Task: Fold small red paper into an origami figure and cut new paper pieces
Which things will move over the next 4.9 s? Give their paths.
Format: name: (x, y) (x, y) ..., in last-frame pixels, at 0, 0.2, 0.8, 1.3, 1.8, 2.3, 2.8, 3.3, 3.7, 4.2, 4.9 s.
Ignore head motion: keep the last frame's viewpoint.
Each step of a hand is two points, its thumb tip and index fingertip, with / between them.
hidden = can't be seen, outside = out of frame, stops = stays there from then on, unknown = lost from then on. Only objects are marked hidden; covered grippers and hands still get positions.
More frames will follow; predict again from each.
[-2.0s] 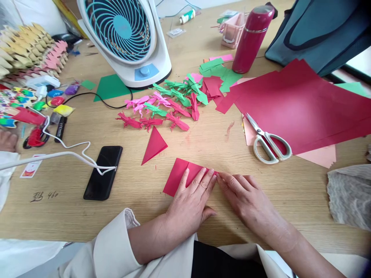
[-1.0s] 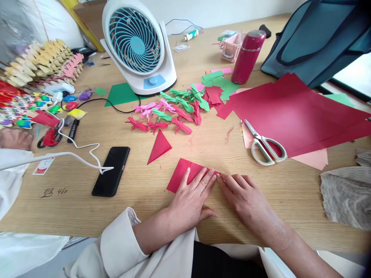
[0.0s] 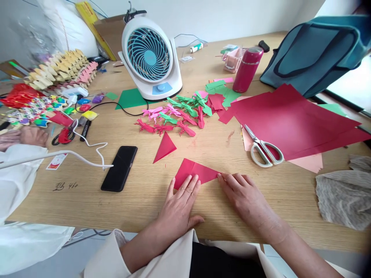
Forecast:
small folded red paper: (195, 172) (195, 174) (193, 176) (191, 189) (189, 211) (187, 232) (184, 240) (186, 245) (196, 226) (205, 176) (213, 138)
left hand: (206, 220)/(200, 184) (198, 221)/(191, 187) (194, 221)/(187, 188) (191, 243)/(185, 202) (181, 233)/(183, 228) (180, 252)/(187, 237) (194, 240)/(193, 246) (184, 240)/(185, 248) (188, 222)/(187, 223) (183, 174)/(187, 174) (200, 140)/(190, 126)
right hand: (231, 190)/(219, 176) (230, 190)/(216, 176) (222, 191)/(221, 178) (211, 226)/(210, 196) (210, 238)/(204, 220) (205, 238)/(195, 230) (200, 244)/(205, 247) (196, 241)/(199, 243) (232, 230)/(239, 240) (251, 172)/(238, 176) (221, 144)/(224, 146)

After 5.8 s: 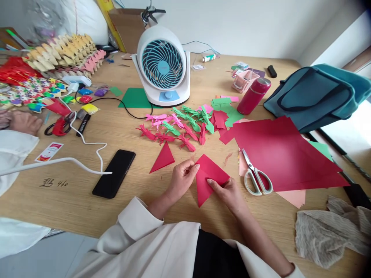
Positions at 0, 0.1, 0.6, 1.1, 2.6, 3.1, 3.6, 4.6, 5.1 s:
small folded red paper: (208, 176) (208, 177) (208, 172) (209, 169) (202, 162) (201, 161) (202, 164) (203, 170) (203, 169)
white-handled scissors: (254, 174) (254, 174) (254, 174) (254, 174) (253, 173) (243, 208) (231, 216) (225, 210) (225, 210)
left hand: (198, 165)/(192, 175) (197, 164)/(191, 176) (201, 167)/(192, 178) (203, 169)/(200, 177) (197, 166)/(201, 160) (194, 164)/(198, 157) (197, 167)/(200, 157) (200, 172)/(204, 162) (199, 172)/(204, 162)
right hand: (208, 180)/(206, 183) (208, 180)/(207, 184) (212, 177)/(208, 178) (213, 175)/(213, 181) (253, 179)/(258, 179) (238, 216)/(235, 216) (228, 224)/(227, 229) (220, 215)/(220, 224) (220, 215)/(226, 228)

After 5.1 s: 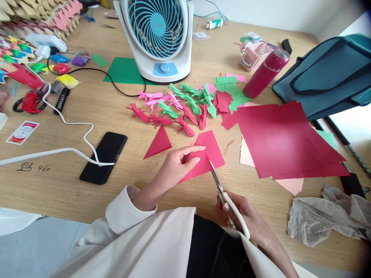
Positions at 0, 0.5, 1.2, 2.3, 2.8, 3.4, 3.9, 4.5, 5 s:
white-handled scissors: (224, 198) (223, 197) (222, 196) (222, 196) (223, 196) (222, 194) (222, 192) stops
right hand: (219, 203)/(224, 215) (218, 202)/(219, 212) (218, 201)/(218, 212) (217, 203)/(217, 212) (217, 200)/(218, 211) (218, 201)/(219, 211) (216, 198)/(216, 207) stops

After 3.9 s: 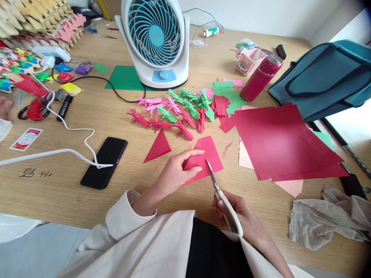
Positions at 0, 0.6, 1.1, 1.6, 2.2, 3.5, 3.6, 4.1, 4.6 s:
small folded red paper: (203, 160) (204, 160) (204, 161) (205, 164) (206, 168) (205, 174) (205, 175) (206, 179) (206, 179)
left hand: (199, 168)/(204, 152) (199, 164)/(201, 157) (200, 166)/(202, 158) (200, 167)/(203, 160) (202, 170)/(206, 162) (202, 172)/(207, 165) (202, 172)/(207, 165) (204, 175)/(209, 169) (205, 174)/(210, 168)
right hand: (215, 201)/(216, 210) (215, 200)/(216, 210) (214, 199)/(215, 208) (214, 196)/(215, 206) (214, 194)/(213, 204) (214, 192)/(215, 204) (214, 192)/(215, 204) (213, 190)/(215, 202) (212, 190)/(214, 202)

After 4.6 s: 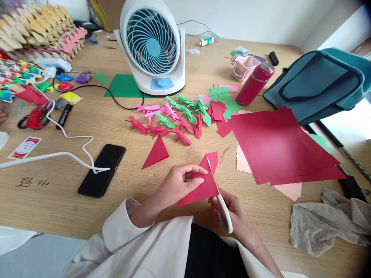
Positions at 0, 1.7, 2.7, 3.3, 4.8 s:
small folded red paper: (203, 185) (203, 187) (197, 167) (195, 163) (200, 160)
white-handled scissors: (218, 194) (232, 187) (265, 178) stops
red paper offcut strip: hidden (215, 181) (215, 181) (223, 141) (223, 144)
left hand: (202, 180)/(207, 174) (201, 178)/(206, 176) (193, 164)/(196, 156) (191, 162)/(193, 157) (197, 165)/(190, 170)
right hand: (210, 196)/(213, 208) (227, 193)/(233, 200) (229, 193)/(226, 181) (216, 158)/(217, 146) (202, 176)/(202, 177)

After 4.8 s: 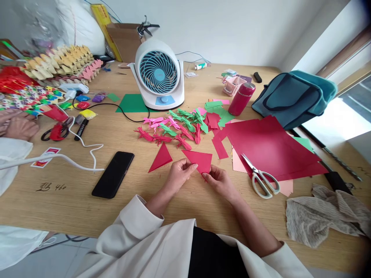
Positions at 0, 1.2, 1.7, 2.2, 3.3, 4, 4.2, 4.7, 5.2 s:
small folded red paper: (200, 161) (201, 159) (198, 159) (200, 163) (201, 167) (205, 172) (204, 173) (201, 174) (201, 180)
left hand: (198, 164)/(191, 170) (185, 154)/(180, 160) (203, 168)/(196, 171) (208, 175)/(202, 176) (189, 163)/(187, 163) (193, 171)/(196, 164) (193, 171)/(197, 166) (195, 169)/(195, 166) (194, 175)/(198, 173)
right hand: (202, 174)/(203, 176) (208, 173)/(214, 177) (209, 172)/(212, 176) unknown

